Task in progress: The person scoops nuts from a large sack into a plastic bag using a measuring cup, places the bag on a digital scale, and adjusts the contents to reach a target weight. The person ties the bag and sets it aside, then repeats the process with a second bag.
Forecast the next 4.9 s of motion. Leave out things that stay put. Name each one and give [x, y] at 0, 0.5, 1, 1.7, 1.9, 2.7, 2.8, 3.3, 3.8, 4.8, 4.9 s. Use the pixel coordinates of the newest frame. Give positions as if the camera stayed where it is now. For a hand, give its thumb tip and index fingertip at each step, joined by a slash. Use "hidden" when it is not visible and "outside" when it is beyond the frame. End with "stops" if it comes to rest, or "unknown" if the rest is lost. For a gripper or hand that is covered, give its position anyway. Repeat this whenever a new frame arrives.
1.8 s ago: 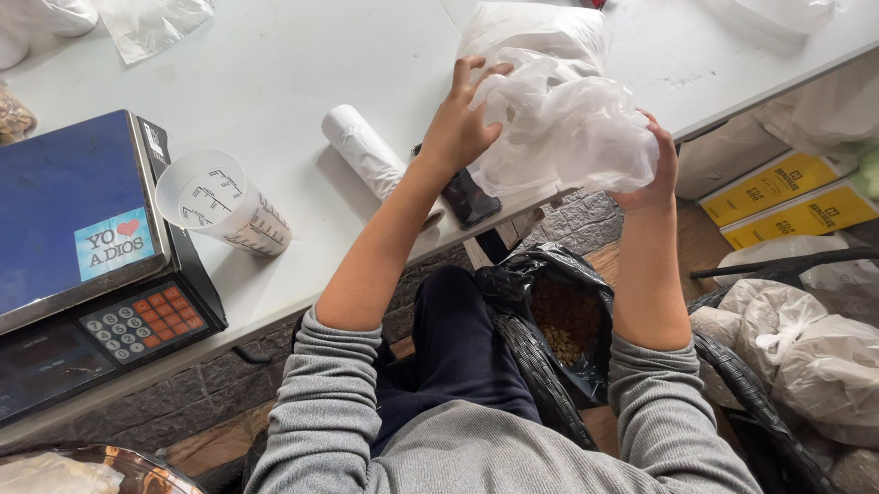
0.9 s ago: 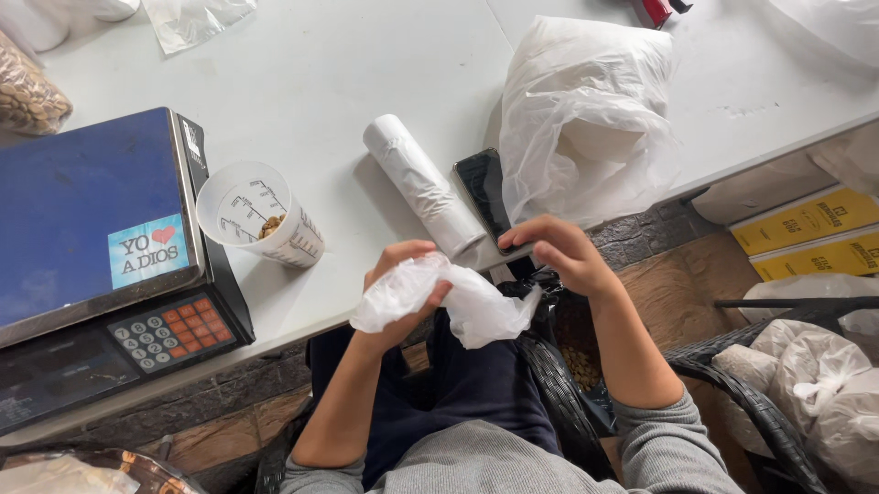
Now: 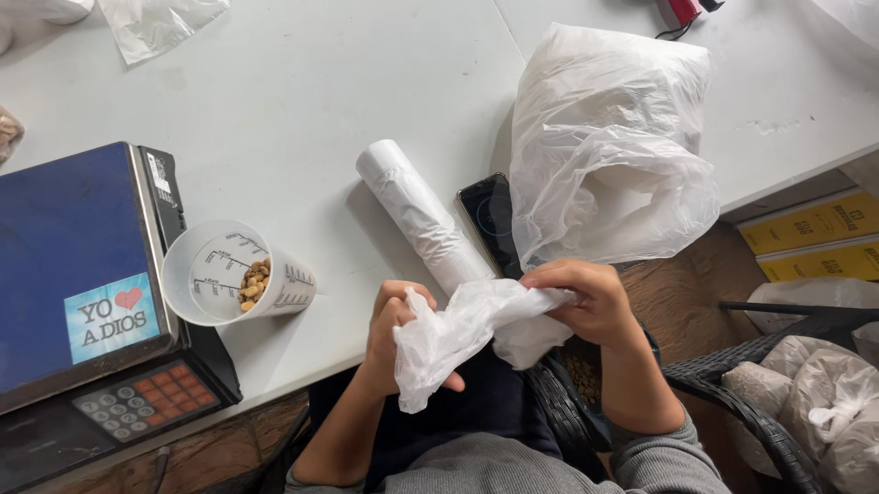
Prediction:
thin white plastic bag: [467, 329] [471, 393] [403, 489] outside outside [372, 478] [379, 487] outside outside outside outside
clear measuring cup: [238, 276] [238, 276] [238, 276] [238, 276] [246, 281] outside [454, 491] [466, 465] [496, 445] [579, 480] [623, 463]
left hand: [472, 362]/[418, 333] [365, 443]/[385, 435] outside outside outside outside/[339, 433] outside/[364, 428] outside/[400, 435] outside/[396, 466] outside outside
right hand: [531, 305]/[526, 287] [555, 369]/[554, 325] outside/[494, 485] [267, 348]/[286, 225] [245, 336]/[256, 241] outside/[445, 453] outside/[448, 441] [500, 487]/[446, 420] [558, 450]/[491, 414] outside/[592, 431] outside/[611, 423]

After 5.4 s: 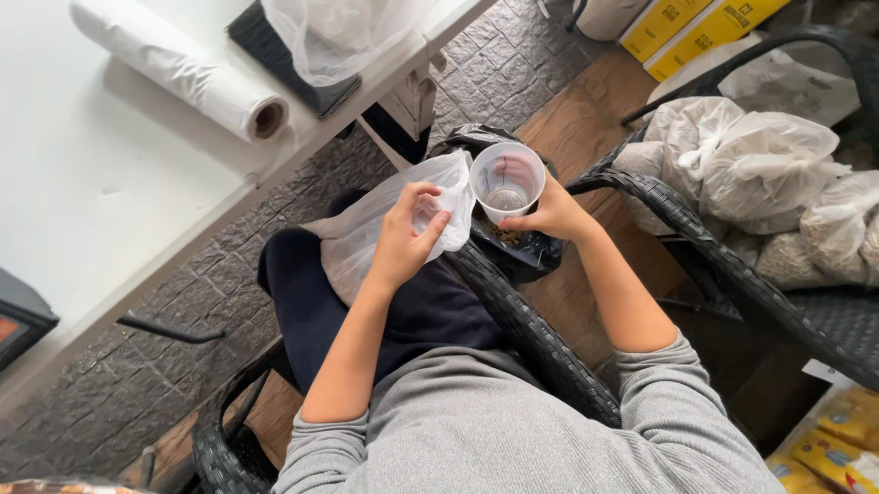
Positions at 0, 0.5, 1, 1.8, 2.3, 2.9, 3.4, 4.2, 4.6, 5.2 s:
thin white plastic bag: [385, 226] [392, 214] [410, 206] [413, 204] [414, 207] [418, 212] [414, 219] [418, 216] [411, 212] [369, 238]
clear measuring cup: [507, 182] [508, 194] [509, 216] [513, 217] [498, 193] [496, 188] [478, 176] [513, 186] [544, 171] [443, 265]
left hand: [450, 212]/[439, 193] [478, 190]/[452, 191] [458, 193]/[439, 192] [450, 195]/[432, 191] [459, 198]/[442, 193] [456, 214]/[438, 206] [437, 228]/[421, 216] [422, 198]/[420, 191] [384, 191]/[404, 181] [296, 263]/[332, 235]
right hand: [498, 226]/[504, 160] [495, 210]/[517, 180] [506, 234]/[528, 215] [511, 231]/[535, 223] [494, 212]/[510, 201] [489, 205]/[503, 196] [472, 184]/[489, 168] [497, 203]/[525, 168] [521, 202]/[559, 151] [456, 324]/[414, 219]

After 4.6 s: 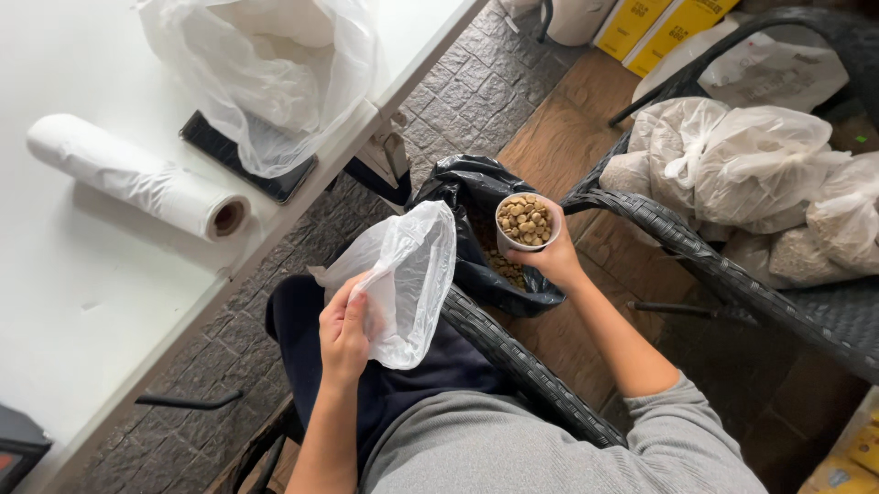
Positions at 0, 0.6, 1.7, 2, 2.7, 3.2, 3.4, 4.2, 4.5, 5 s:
thin white plastic bag: [398, 281] [363, 310] [345, 338] [333, 336] [319, 337] [342, 350] [337, 346] [285, 370] stops
clear measuring cup: [525, 224] [417, 376] [342, 376] [333, 368] [297, 403] [328, 384] [341, 391] [542, 238] [531, 219] [485, 249]
left hand: [358, 288]/[378, 272] [264, 406]/[300, 366] [213, 481]/[227, 419] [186, 491]/[204, 423] [217, 473]/[187, 434] [217, 486]/[222, 471] [242, 478]/[207, 452] [480, 319]/[478, 294] [489, 249]/[484, 235] [469, 233]/[480, 218]
right hand: [506, 256]/[538, 200] [437, 437]/[382, 334] [366, 412]/[299, 354] [368, 392]/[264, 370] [345, 427]/[240, 373] [379, 442]/[276, 348] [389, 443]/[292, 352] [527, 297]/[546, 192] [521, 252]/[541, 184] [475, 263]/[489, 231]

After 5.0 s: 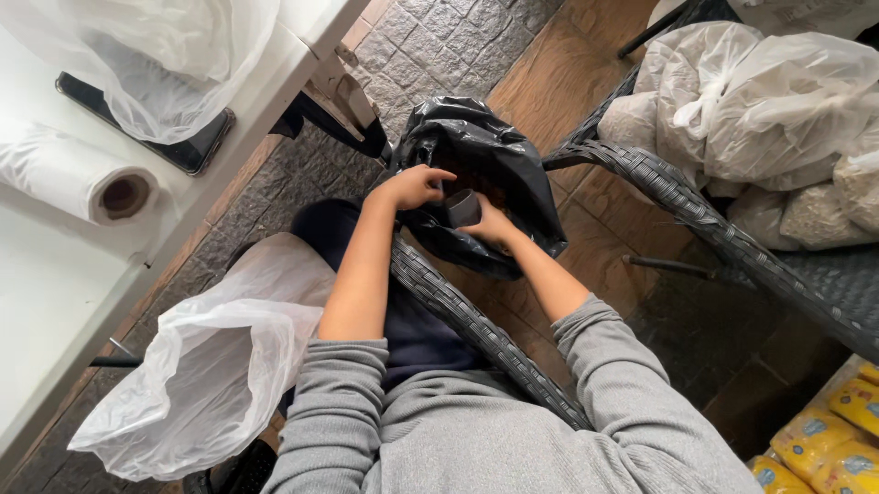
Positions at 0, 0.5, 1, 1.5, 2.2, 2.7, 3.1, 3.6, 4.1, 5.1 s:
thin white plastic bag: [213, 364] [213, 364] [213, 364] [213, 364] [213, 364] [213, 364] [213, 364] [213, 364] [213, 364] [260, 345]
clear measuring cup: [464, 211] [476, 224] [504, 230] [489, 220] [478, 202] [476, 193] [468, 188] [488, 196] [483, 193] outside
black plastic sack of nuts: [478, 185] [482, 184] [485, 186] [488, 187] [483, 181] [481, 181] [479, 180] [473, 186] [457, 265] [457, 265]
left hand: [442, 198]/[455, 179] [435, 209]/[466, 178] [437, 213]/[449, 191] [448, 211]/[454, 187] [451, 220]/[457, 191] [452, 218]/[456, 190] [447, 215]/[451, 187] [436, 185]/[442, 169] [420, 237]/[421, 214] outside
right hand: [452, 228]/[469, 190] [460, 240]/[479, 213] [516, 236]/[513, 221] [485, 233]/[504, 211] [483, 213]/[491, 199] [468, 203]/[492, 187] [452, 191]/[480, 171] [468, 216]/[503, 170] [456, 229]/[503, 158] outside/[192, 493]

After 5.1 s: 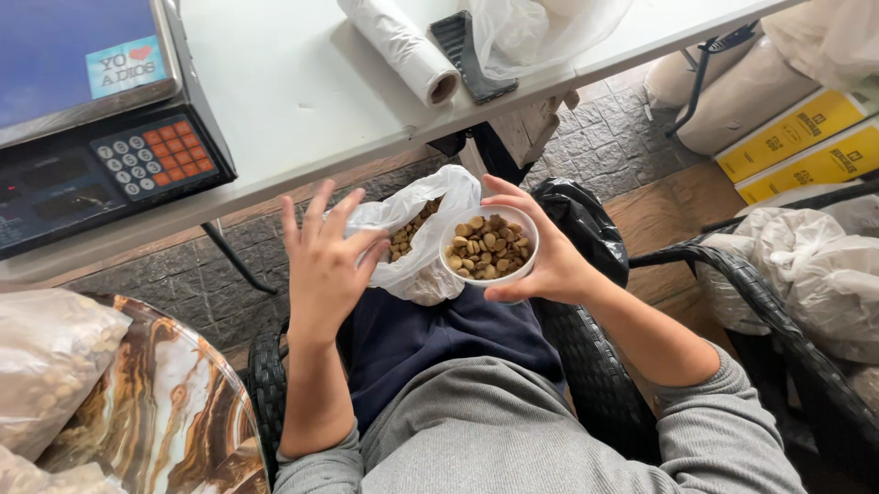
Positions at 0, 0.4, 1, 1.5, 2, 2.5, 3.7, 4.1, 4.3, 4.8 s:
thin white plastic bag: [416, 233] [429, 216] [442, 232] [434, 231] [436, 222] [419, 250] hidden outside outside [21, 15]
clear measuring cup: [489, 246] [446, 243] [492, 232] [489, 232] [494, 223] [456, 241] [271, 92] [238, 90] [241, 98] [264, 99]
left hand: [390, 237]/[377, 234] [402, 261]/[395, 190] [404, 273]/[388, 199] [389, 274]/[367, 203] [392, 275]/[368, 204] [443, 234]/[431, 218] unknown
right hand: [483, 305]/[482, 203] [442, 287]/[437, 200] [480, 275]/[477, 200] [475, 274]/[469, 196] [477, 266]/[468, 182] [447, 292]/[418, 197] [295, 134]/[234, 38] [260, 120]/[203, 47] [261, 124]/[204, 55] [291, 137]/[228, 50]

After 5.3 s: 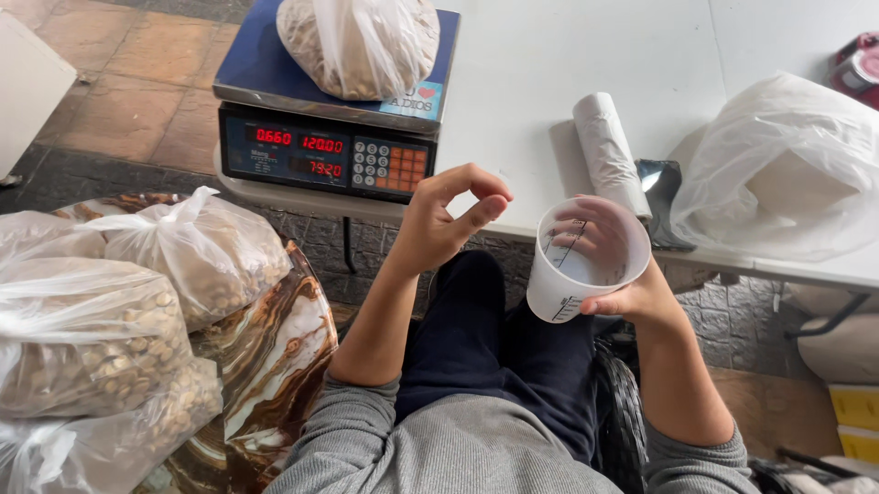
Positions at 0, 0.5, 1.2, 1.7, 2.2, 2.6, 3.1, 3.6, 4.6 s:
clear measuring cup: [585, 258] [739, 361] [716, 410] [641, 382] [654, 384] [671, 415] [657, 417] hidden hidden
black plastic sack of nuts: [618, 398] [618, 398] [618, 398] [755, 372] [762, 368] [778, 367] [782, 366] [778, 356] [814, 366]
left hand: [511, 203]/[514, 197] [682, 343]/[684, 340] [656, 361]/[658, 359] [640, 369]/[629, 345] [653, 352]/[651, 349] [663, 350]/[663, 349] [668, 351]/[668, 350] [673, 354]/[672, 352] [687, 350]/[686, 348]
right hand: [579, 325]/[579, 202] [702, 416]/[756, 310] [690, 404]/[747, 406] [628, 373]/[653, 376] [647, 372]/[662, 383] [666, 406]/[676, 428] [654, 424]/[664, 421] [674, 374]/[680, 379] [665, 365]/[681, 376]

